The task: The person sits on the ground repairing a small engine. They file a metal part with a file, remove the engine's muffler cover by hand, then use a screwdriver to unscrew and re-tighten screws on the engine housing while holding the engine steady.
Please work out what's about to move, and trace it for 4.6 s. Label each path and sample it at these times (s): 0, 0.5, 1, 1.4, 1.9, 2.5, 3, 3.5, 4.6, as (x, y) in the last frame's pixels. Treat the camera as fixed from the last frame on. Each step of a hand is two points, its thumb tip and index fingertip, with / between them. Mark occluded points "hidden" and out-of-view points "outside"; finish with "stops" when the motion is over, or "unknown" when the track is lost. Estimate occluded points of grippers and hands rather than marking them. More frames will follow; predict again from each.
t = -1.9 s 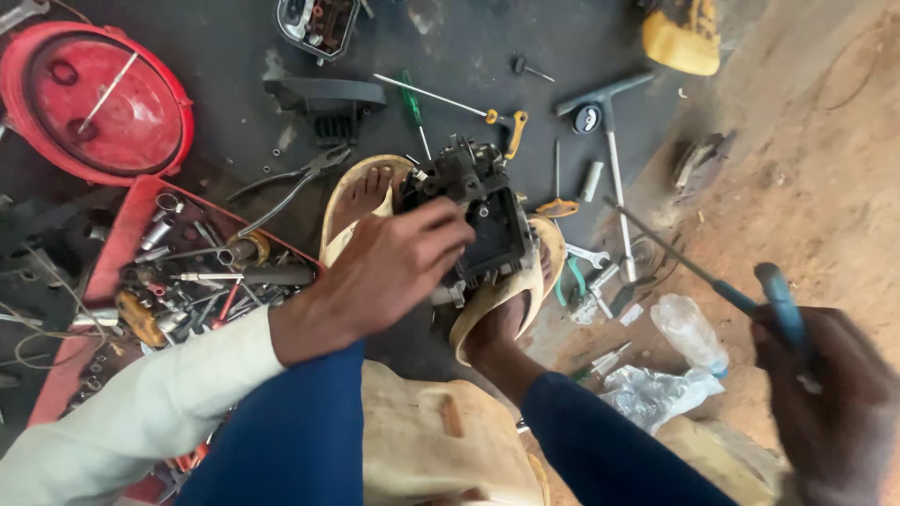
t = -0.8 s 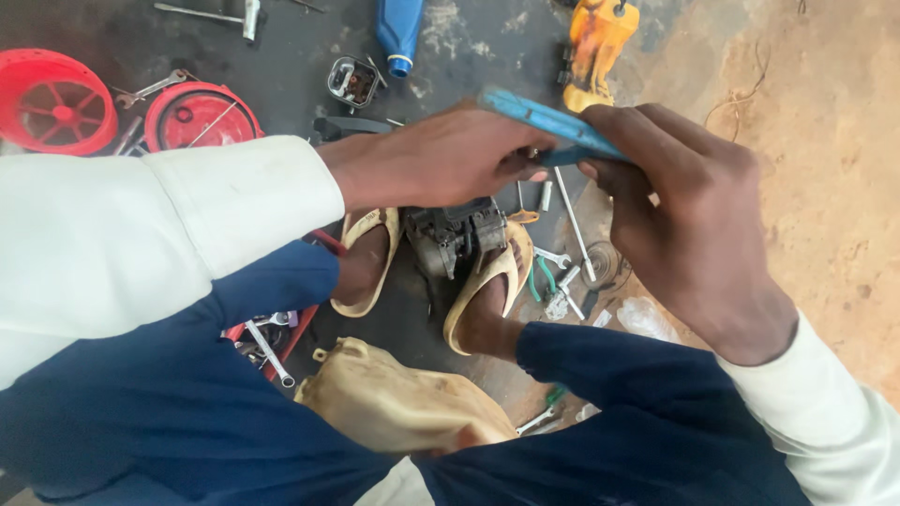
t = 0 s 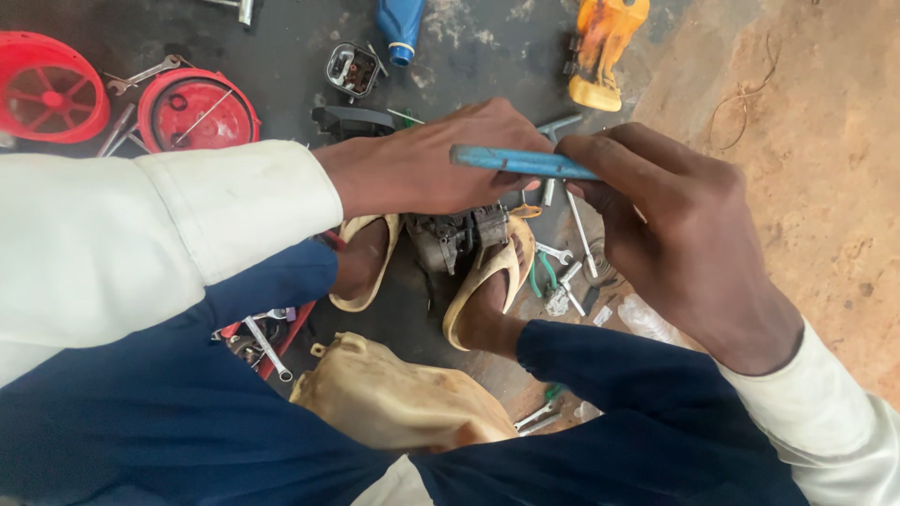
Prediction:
blue T-handle wrench: (534, 166) (517, 192) (515, 194) (567, 172) (537, 173) (535, 190) (555, 191) (552, 113) (571, 158)
left hand: (532, 188)/(548, 162) (529, 200)/(550, 177) (510, 198)/(551, 178) (526, 186)/(522, 152) (494, 170)/(496, 156) (508, 177)/(525, 159) (532, 184)/(542, 162) (533, 155)/(551, 114) (531, 183)/(532, 159)
right hand: (598, 190)/(567, 143) (587, 214)/(549, 160) (565, 209)/(531, 159) (626, 211)/(602, 101) (626, 190)/(601, 108) (621, 191)/(570, 130) (639, 201)/(541, 125) (624, 129)/(575, 18) (599, 190)/(533, 110)

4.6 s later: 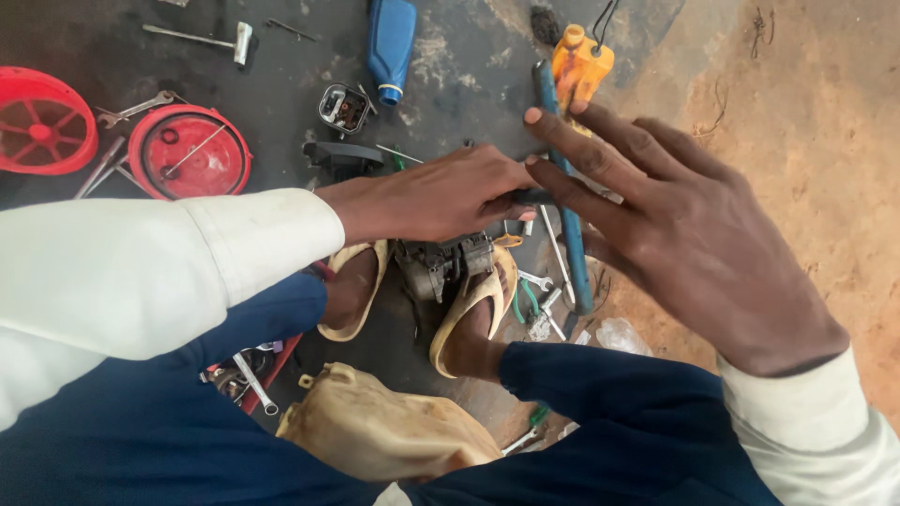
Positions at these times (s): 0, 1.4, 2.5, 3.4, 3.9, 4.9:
blue T-handle wrench: (560, 200) (523, 195) (520, 196) (541, 226) (522, 202) (531, 229)
left hand: (522, 219)/(522, 197) (520, 228)/(530, 204) (491, 252)/(519, 220) (511, 248)/(519, 220) (506, 237)/(512, 212) (497, 243)/(510, 213)
right hand: (587, 229)/(531, 162) (550, 225)/(563, 196) (534, 250)/(524, 168) (604, 255)/(520, 197) (569, 198)/(601, 235) (569, 242)/(504, 187)

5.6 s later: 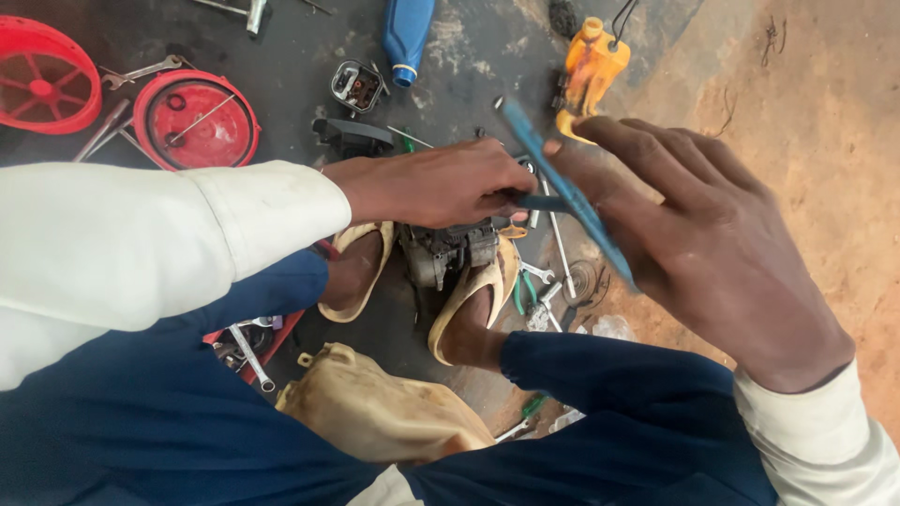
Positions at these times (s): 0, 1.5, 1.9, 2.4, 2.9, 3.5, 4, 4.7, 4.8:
blue T-handle wrench: (557, 200) (540, 199) (444, 200) (497, 176) (555, 115) (563, 216) (550, 202) (635, 179) (619, 195)
small engine block: (447, 246) (447, 246) (447, 246) (453, 217) (447, 222) (449, 225) (452, 225) (457, 217) (459, 219)
left hand: (515, 219)/(521, 204) (511, 226)/(528, 206) (459, 233)/(512, 195) (446, 223)/(526, 175) (447, 228)/(498, 175) (441, 232)/(522, 177) (440, 232)/(515, 177) (430, 217)/(488, 142) (431, 231)/(474, 148)
right hand: (602, 223)/(554, 134) (581, 216)/(589, 175) (550, 202)/(498, 193) (546, 182)/(514, 182) (524, 181)/(543, 176) (520, 201)/(544, 208) (537, 172)/(551, 199) (692, 164)/(699, 192) (670, 184)/(672, 222)

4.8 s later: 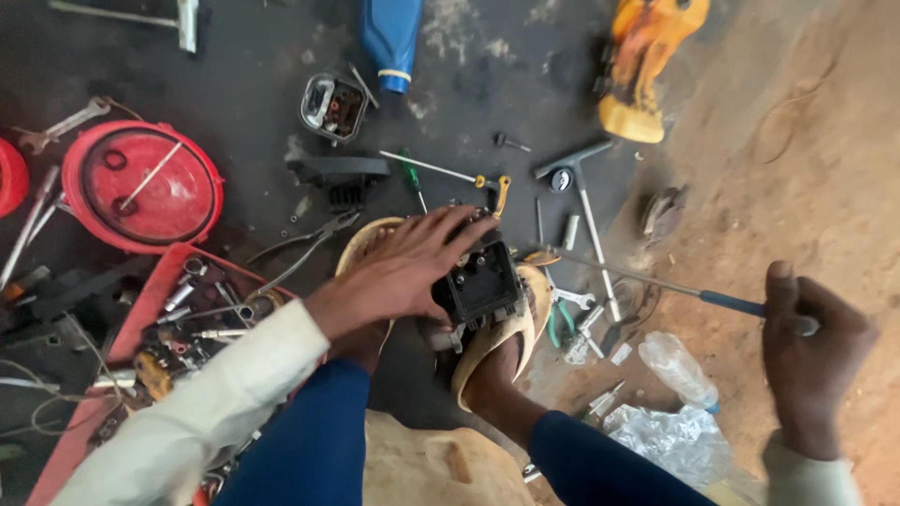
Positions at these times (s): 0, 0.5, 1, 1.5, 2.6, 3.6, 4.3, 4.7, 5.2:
blue T-handle wrench: (703, 295) (598, 284) (583, 274) stops
small engine block: (478, 285) (479, 279) (483, 276) (474, 275) (470, 298) (487, 281) (465, 255) (469, 244) (490, 225)
left hand: (443, 324)/(492, 216) (461, 324)/(522, 225) (477, 325)/(524, 258) (491, 345)/(513, 293) (471, 353)/(432, 249) (475, 192)/(484, 192) (505, 151)/(509, 166) (479, 127)/(505, 136) (533, 80)/(522, 109)
right hand: (779, 263)/(774, 309) (624, 283)/(619, 284) (602, 295)/(611, 285) (527, 257)/(502, 244) (509, 324)/(513, 276) (511, 383)/(531, 308) (499, 333)/(529, 264) (504, 319)/(534, 259) (505, 292)/(543, 247)

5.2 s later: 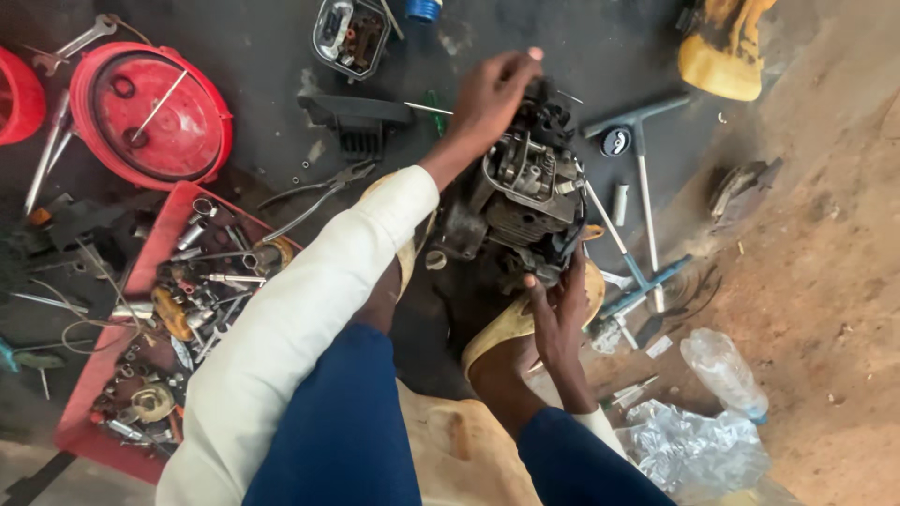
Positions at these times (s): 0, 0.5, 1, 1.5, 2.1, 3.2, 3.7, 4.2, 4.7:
small engine block: (517, 190) (509, 122) stops
metal muffler with cover plate: (742, 193) (742, 193) (757, 186) (781, 187) (660, 251) (547, 274) (544, 264) (553, 270) (551, 273)
left hand: outside/(569, 43) outside (460, 103)/(478, 104) (441, 151)/(455, 167) (529, 263)/(535, 219) (547, 323)/(569, 218) (544, 311)/(558, 206) (535, 294)/(568, 224) (525, 301)/(572, 224)
right hand: (525, 270)/(578, 222) (532, 211)/(594, 159) (704, 189)/(828, 134) (757, 173)/(820, 137) (669, 267)/(713, 219) (691, 265)/(725, 263) (600, 295)/(627, 298) (571, 309)/(601, 298) (573, 314)/(602, 306)

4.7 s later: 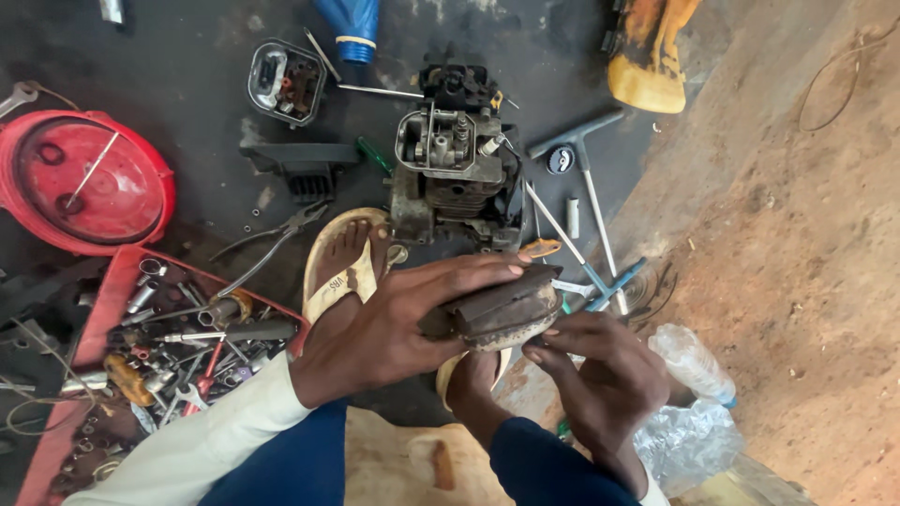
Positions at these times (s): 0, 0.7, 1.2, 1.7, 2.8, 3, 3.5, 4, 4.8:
metal muffler with cover plate: (503, 308) (494, 317) (497, 319) (503, 327) (499, 333) (499, 335) (495, 327) (470, 295) (446, 218)
left hand: (478, 342)/(510, 268) (485, 349)/(516, 273) (488, 357)/(525, 273) (482, 365)/(524, 278) (483, 387)/(518, 294) (484, 390)/(519, 299) (491, 381)/(519, 290) (464, 328)/(457, 271) (439, 244)/(413, 175)
right hand: (529, 346)/(554, 336) (506, 353)/(541, 351) (509, 353)/(540, 352) (516, 350)/(551, 313) (513, 347)/(560, 329) (520, 352)/(563, 329) (519, 372)/(571, 282) (488, 324)/(505, 268) (473, 244)/(497, 190)

